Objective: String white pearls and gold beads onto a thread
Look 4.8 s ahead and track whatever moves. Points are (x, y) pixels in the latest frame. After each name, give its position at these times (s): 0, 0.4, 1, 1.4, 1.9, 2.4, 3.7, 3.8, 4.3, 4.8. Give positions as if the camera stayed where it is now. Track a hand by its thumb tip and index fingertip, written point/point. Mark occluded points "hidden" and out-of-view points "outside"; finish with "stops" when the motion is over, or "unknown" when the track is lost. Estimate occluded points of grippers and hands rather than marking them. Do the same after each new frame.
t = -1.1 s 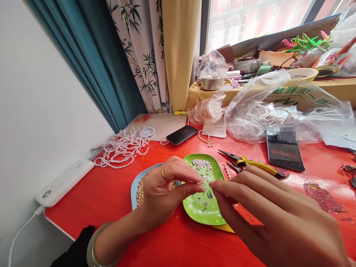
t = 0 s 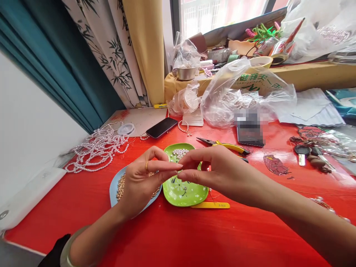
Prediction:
thread strung with pearls and gold beads: (210, 188) (212, 180) (214, 182) (215, 183) (199, 193) (222, 189) (215, 152) (212, 154) (215, 154) (210, 159)
left hand: (175, 171)/(181, 166) (174, 165)/(179, 161) (227, 151)/(235, 159) (230, 160)/(239, 172) (215, 174)/(222, 176) (217, 203)/(228, 212) (181, 186)/(187, 188) (168, 164)/(172, 164) (171, 157)/(175, 155) (150, 176)/(155, 178)
right hand: (177, 173)/(177, 179) (205, 175)/(198, 179) (249, 89)/(245, 106) (263, 83)/(261, 90) (258, 86)/(260, 89) (275, 76)/(282, 76) (256, 82)/(257, 83) (253, 84)/(253, 85) (252, 84)/(250, 87) (237, 95)/(236, 95)

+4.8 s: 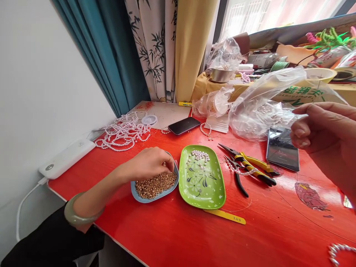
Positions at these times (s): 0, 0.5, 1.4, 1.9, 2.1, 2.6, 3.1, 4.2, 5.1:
thread strung with pearls and gold beads: (240, 171) (230, 174) (221, 164) (224, 165) (224, 165) (224, 163) (222, 162) (233, 189) (244, 191)
left hand: (169, 170)/(173, 173) (171, 171)/(172, 175) (186, 175)/(183, 170) (190, 180)/(185, 173) (189, 178)/(186, 172) (188, 175)/(191, 170) (191, 179)/(192, 176) (200, 164)/(202, 170) (200, 160)/(203, 162)
right hand: (297, 111)/(294, 111) (271, 122)/(269, 123) (202, 184)/(200, 201) (206, 187)/(202, 201) (203, 185)/(201, 200) (196, 182)/(198, 200) (196, 180)/(194, 195) (227, 158)/(220, 166) (229, 158)/(221, 167)

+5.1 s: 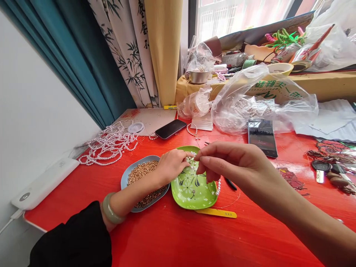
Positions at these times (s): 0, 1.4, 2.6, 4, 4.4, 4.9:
thread strung with pearls and gold beads: (219, 187) hidden (213, 198) (213, 198) (214, 195) (210, 193)
white pearl: hidden (179, 164) (181, 166) (187, 170) (181, 167) (177, 161)
left hand: (187, 161)/(191, 162) (180, 163)/(176, 159) (183, 169)/(183, 164) (185, 172)/(189, 166) (183, 167)/(178, 165) (178, 162)/(176, 156)
right hand: (204, 157)/(197, 166) (191, 180)/(188, 195) (190, 177)/(188, 191) (188, 173)/(187, 180) (194, 168)/(192, 175) (193, 167)/(192, 177)

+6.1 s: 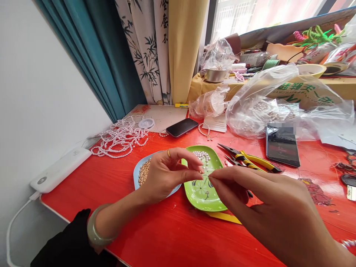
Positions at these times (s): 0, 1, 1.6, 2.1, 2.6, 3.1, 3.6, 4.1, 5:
thread strung with pearls and gold beads: hidden (237, 193) (239, 196) (234, 207) (232, 207) (233, 207) (230, 206) (228, 205) (216, 199)
white pearl: hidden hidden (196, 154) (201, 164) (201, 167) (203, 170) (202, 171) (199, 167) hidden
left hand: (204, 176)/(199, 166) (190, 164)/(194, 165) (196, 154)/(197, 152) (201, 166)/(198, 162) (201, 169)/(197, 162) (202, 173)/(200, 166) (204, 175)/(198, 168) (205, 173)/(196, 167) (211, 182)/(204, 181)
right hand: (217, 177)/(211, 186) (214, 157)/(211, 165) (211, 159)/(208, 168) (210, 180)/(209, 194) (208, 179)/(207, 193) (207, 178)/(206, 192) (200, 174)/(199, 187) (202, 173)/(197, 180) (203, 176)/(196, 185)

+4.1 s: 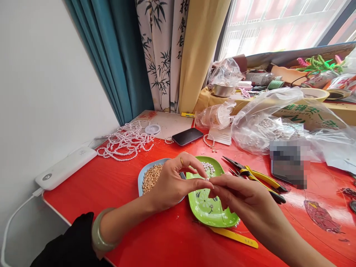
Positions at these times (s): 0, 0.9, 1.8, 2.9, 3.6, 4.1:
thread strung with pearls and gold beads: (238, 222) (227, 215) (229, 219) (235, 214) (238, 225) hidden
left hand: (215, 186)/(205, 179) (221, 196)/(215, 195) (213, 186)/(214, 186) (171, 187)/(172, 195) (208, 178)/(204, 181) (211, 185)/(209, 186)
right hand: (210, 186)/(204, 192) (211, 189)/(205, 198) (208, 191)/(207, 188) (213, 180)/(214, 188) (211, 194)/(215, 208) (216, 204)/(223, 216)

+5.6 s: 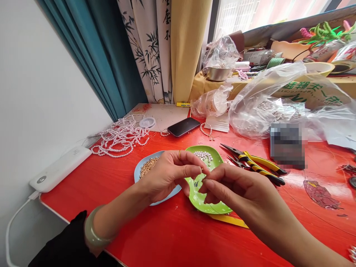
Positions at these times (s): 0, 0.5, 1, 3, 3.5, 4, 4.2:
thread strung with pearls and gold beads: hidden hidden (241, 215) (159, 186) (157, 191) (169, 185) (170, 180)
left hand: (205, 171)/(203, 169) (206, 170)/(202, 171) (217, 177)/(230, 173) (130, 93)/(131, 87) (122, 85)/(119, 84) (137, 94)/(138, 91) (140, 94)/(139, 91)
right hand: (203, 182)/(204, 192) (202, 180)/(199, 178) (225, 173)/(227, 187) unknown

